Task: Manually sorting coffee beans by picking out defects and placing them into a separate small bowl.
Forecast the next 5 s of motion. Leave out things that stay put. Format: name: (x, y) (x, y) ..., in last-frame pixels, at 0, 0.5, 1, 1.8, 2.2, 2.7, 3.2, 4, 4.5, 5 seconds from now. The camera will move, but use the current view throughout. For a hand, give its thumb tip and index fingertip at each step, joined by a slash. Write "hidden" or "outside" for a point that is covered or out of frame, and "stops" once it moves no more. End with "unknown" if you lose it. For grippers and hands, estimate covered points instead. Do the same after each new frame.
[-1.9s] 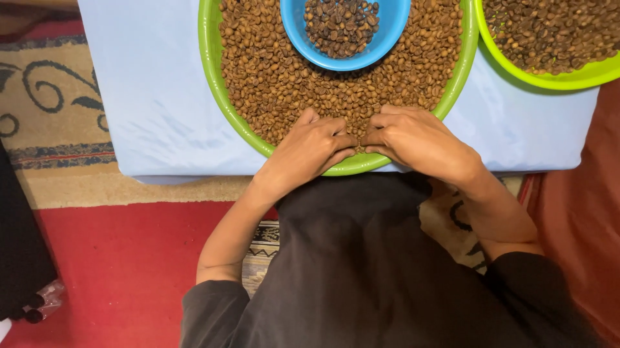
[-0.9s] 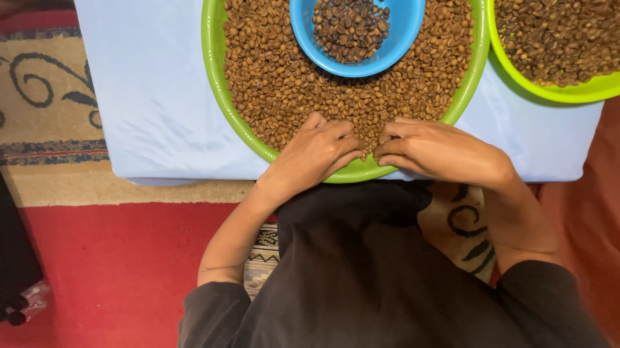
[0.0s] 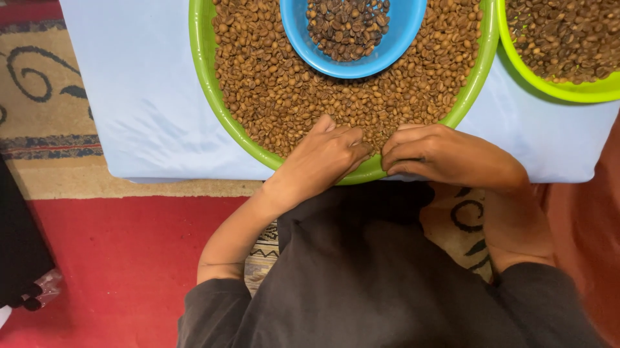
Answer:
small brown coffee bean: hidden (385, 113) (355, 35) hidden hidden hidden hidden hidden hidden hidden
small brown coffee bean: hidden hidden hidden hidden hidden (380, 111) (346, 35) hidden hidden hidden
left hand: (361, 157)/(358, 157) (359, 155)/(357, 158) (353, 159)/(355, 156) (344, 51)/(338, 42) unknown
right hand: (393, 173)/(387, 170) (392, 118)/(393, 104) (368, 42)/(362, 26) (373, 155)/(373, 146) (359, 155)/(365, 146) (385, 116)/(382, 106) (364, 40)/(353, 24) (405, 134)/(401, 122) (396, 155)/(394, 149) (395, 162)/(384, 151)

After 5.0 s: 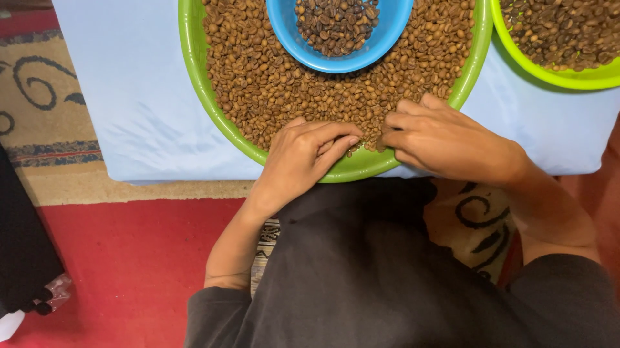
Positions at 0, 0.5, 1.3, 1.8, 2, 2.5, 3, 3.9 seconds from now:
small brown coffee bean: hidden hidden hidden hidden hidden (332, 68) (326, 20) hidden
small brown coffee bean: hidden hidden hidden hidden hidden hidden (367, 71) (336, 24)
left hand: (352, 142)/(355, 137) (332, 146)/(334, 137) (351, 143)/(351, 147) (344, 143)/(342, 147) (349, 142)/(342, 144) (325, 71)/(328, 61) (315, 16)/(306, 35) (341, 138)/(336, 138)
right hand: (396, 154)/(386, 143) (396, 159)/(378, 150) (370, 167)/(373, 165) (369, 168)/(363, 165) (369, 167)/(362, 164) (366, 160)/(362, 154) (374, 73)/(378, 62) (352, 28)/(352, 17)

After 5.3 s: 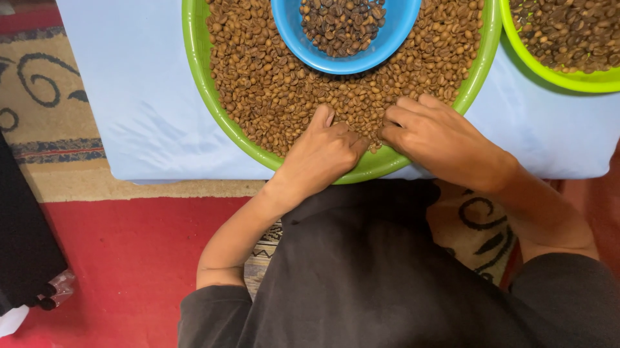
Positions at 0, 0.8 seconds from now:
right hand: (395, 141)/(393, 137) (388, 93)/(386, 84)

